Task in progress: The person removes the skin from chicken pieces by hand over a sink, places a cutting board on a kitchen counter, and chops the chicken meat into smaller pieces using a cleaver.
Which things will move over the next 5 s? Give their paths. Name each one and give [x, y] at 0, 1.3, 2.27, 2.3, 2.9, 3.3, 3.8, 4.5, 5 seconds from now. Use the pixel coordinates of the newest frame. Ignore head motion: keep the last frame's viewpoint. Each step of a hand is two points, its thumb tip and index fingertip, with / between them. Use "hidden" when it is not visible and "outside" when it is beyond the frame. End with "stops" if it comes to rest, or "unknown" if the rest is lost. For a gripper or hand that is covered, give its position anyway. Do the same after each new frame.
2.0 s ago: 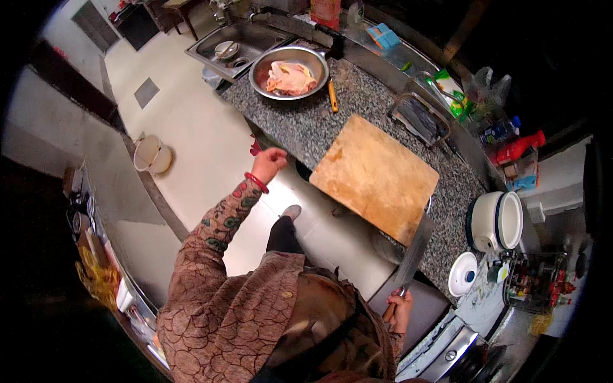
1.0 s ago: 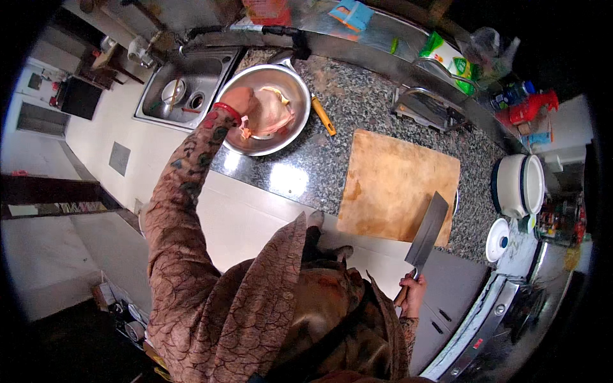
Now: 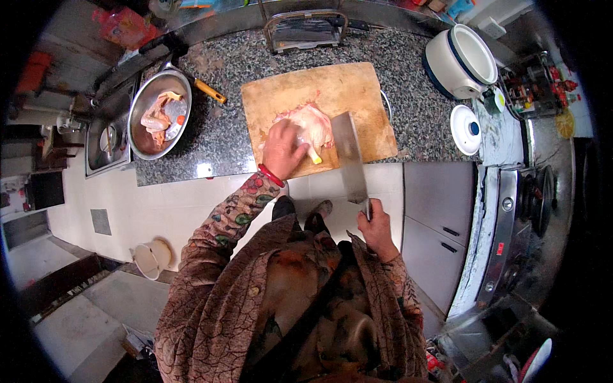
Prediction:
steel cleaver with wooden handle: [351, 165] [301, 115] [349, 62] [361, 58] [321, 120] [308, 111] [313, 130] [306, 124] [309, 110]
raw chicken leg: [306, 128] [297, 120] [299, 130] [299, 131] [291, 130] [293, 131] [297, 131] [294, 127] [291, 126]
left hand: [306, 143]/[296, 127] [313, 156]/[314, 139] [308, 158]/[304, 144] [308, 159]/[304, 145] [305, 159]/[310, 141] [305, 156]/[306, 141] [306, 157]/[307, 140] [308, 156]/[314, 142] [308, 157]/[311, 146]
right hand: [359, 214]/[366, 202] [320, 151]/[328, 145] [323, 143]/[331, 135] [324, 145]/[332, 137] [337, 149]/[339, 153] [328, 150]/[340, 147] [327, 161]/[336, 158] [324, 158]/[329, 153] [323, 134]/[329, 135]

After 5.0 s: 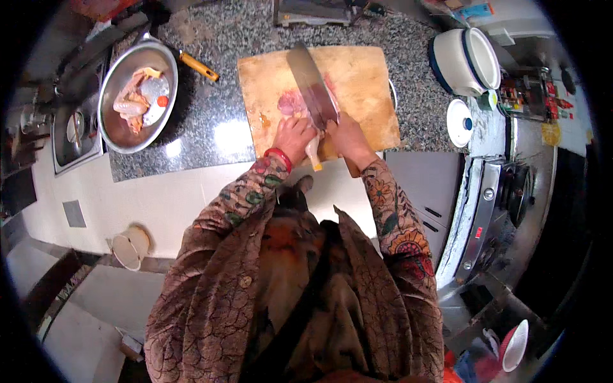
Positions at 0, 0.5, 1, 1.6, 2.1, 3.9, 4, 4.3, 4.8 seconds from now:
steel cleaver with wooden handle: [315, 94] [330, 126] [312, 97] [340, 115] [338, 131] [309, 125] [307, 123] [282, 102] [290, 104]
pale skin-on chicken piece: hidden [332, 96] [332, 96] [356, 114] stops
left hand: [309, 144]/[314, 133] [302, 145]/[320, 128] [309, 156]/[323, 137] [290, 145]/[307, 134] [313, 124]/[291, 104] [294, 131]/[292, 121] [293, 131]/[292, 121] stops
right hand: [330, 122]/[335, 123] [347, 170]/[354, 168] [326, 133]/[335, 131] [358, 151]/[364, 146] [352, 170]/[357, 172] [335, 163]/[340, 158] [333, 160]/[338, 155] [311, 138]/[316, 135] [319, 136]/[323, 133]

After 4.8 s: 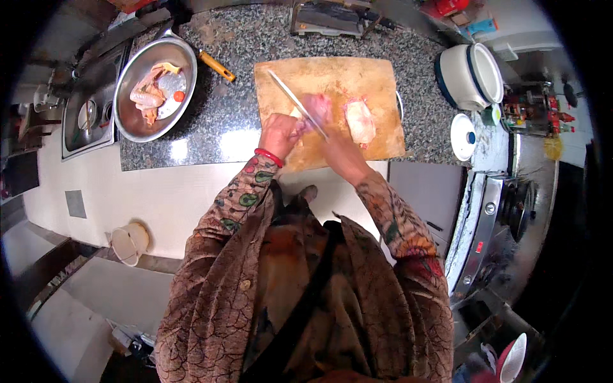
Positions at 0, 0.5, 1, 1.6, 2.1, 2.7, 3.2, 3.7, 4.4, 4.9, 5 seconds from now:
steel cleaver with wooden handle: [302, 108] [313, 110] [310, 113] [314, 134] [320, 138] [283, 98] [286, 102] [326, 131] [370, 156] [362, 162] [365, 166]
raw chicken leg: [306, 116] [299, 128] [298, 133] [303, 136] [305, 137] [294, 126] [294, 149] [285, 122] [286, 117] stops
left hand: [299, 132]/[300, 125] [288, 134]/[290, 125] [288, 139]/[289, 131] [305, 139]/[304, 133] [305, 139]/[302, 137] [305, 140]/[301, 139] [299, 152]/[294, 150] [291, 123]/[281, 104] [402, 295]/[404, 284] [312, 128]/[323, 115] [311, 124]/[325, 111]
right hand: [328, 141]/[332, 139] [333, 149]/[340, 144] [329, 146]/[334, 140] [336, 168]/[340, 165] [334, 168]/[337, 157] [313, 136]/[317, 138] [311, 140]/[314, 136] [347, 166]/[352, 165] [373, 196]/[374, 197] [365, 205]/[366, 204] [365, 207]/[366, 206]

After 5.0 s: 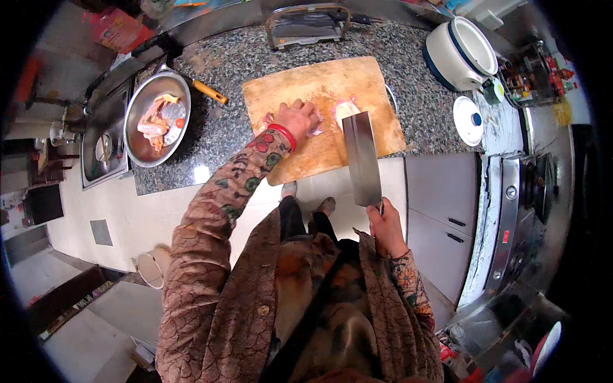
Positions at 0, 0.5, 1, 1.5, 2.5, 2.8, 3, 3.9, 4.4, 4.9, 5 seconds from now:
steel cleaver with wooden handle: [363, 165] [367, 163] [334, 142] [400, 56] [313, 108] [308, 105] [312, 113] [312, 118] [349, 98] [397, 153] [400, 159]
pale skin-on chicken piece: [345, 111] [345, 111] [345, 111] [345, 111] [345, 111] [345, 111] [345, 111] [345, 111] [348, 116] [350, 120] [354, 120]
pink chicken thigh piece: [314, 120] [319, 127] [311, 125] [314, 124] [312, 119] [313, 122] [311, 126] [311, 129] [306, 107] [295, 102] [295, 102]
left hand: [303, 132]/[314, 117] [308, 111]/[307, 110] [307, 138]/[306, 129] [303, 155]/[300, 144] [314, 138]/[318, 125] [319, 144]/[319, 134] [317, 146]/[318, 135] [321, 150]/[323, 143] [310, 143]/[309, 137] [346, 138]/[340, 114] [362, 137]/[349, 111]
right hand: [369, 207]/[371, 207] [372, 206]/[374, 208] [349, 183]/[354, 182] [355, 138]/[357, 137] [330, 147]/[336, 137] [328, 141]/[329, 129] [331, 149]/[331, 135] [327, 150]/[326, 143] [359, 138]/[361, 140] [392, 189]/[391, 196] [392, 194]/[392, 200]

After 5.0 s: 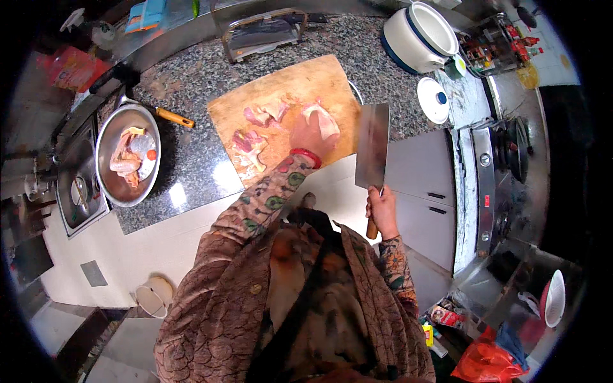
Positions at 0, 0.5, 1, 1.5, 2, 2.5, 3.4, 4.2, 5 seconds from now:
steel cleaver with wooden handle: [373, 152] [363, 128] [360, 127] [361, 124] [359, 127] [345, 135] [279, 40] [293, 134] [255, 156]
raw chicken leg: [249, 147] [249, 147] [242, 139] [273, 112] [287, 103] stops
pale skin-on chicken piece: [323, 123] [312, 127] [311, 132] [311, 132] [312, 123] [276, 142] [273, 150] [272, 151] [266, 155]
left hand: [333, 137]/[317, 114] [302, 143]/[298, 122] [240, 136]/[231, 134] [270, 116]/[265, 91] [314, 137]/[308, 123] [276, 158]/[269, 145] [276, 167]/[272, 165] [276, 157]/[269, 153] [276, 175]/[264, 169]
right hand: [371, 187]/[371, 193] [381, 162]/[384, 164] [383, 156]/[383, 154] [382, 154]/[384, 155] [382, 157]/[383, 158] [374, 162]/[374, 160] [298, 138]/[294, 130] [328, 148]/[332, 144] [296, 166]/[301, 158]

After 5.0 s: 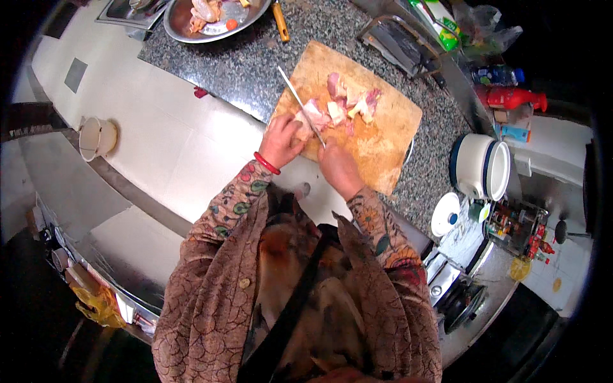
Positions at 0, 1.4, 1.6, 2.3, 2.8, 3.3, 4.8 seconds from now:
steel cleaver with wooden handle: [304, 111] [368, 153] [383, 171] [373, 133] [365, 128] [358, 139] [262, 12]
raw chicken leg: [365, 105] [365, 105] [365, 105] [365, 105] [357, 98] [355, 109] [238, 11]
pale skin-on chicken piece: [312, 119] [330, 117] [329, 118] [333, 116] [337, 116] [339, 131] [237, 31]
left hand: [302, 141]/[300, 126] [319, 128]/[315, 97] [316, 126]/[315, 92] [323, 120]/[345, 79] [332, 123]/[350, 83] [336, 136]/[359, 101] [231, 18]/[237, 7]
right hand: [324, 151]/[331, 150] [361, 188]/[361, 195] [372, 198]/[370, 203] [359, 160]/[361, 162] [351, 158]/[353, 162] [338, 168]/[341, 166] [246, 47]/[250, 51]

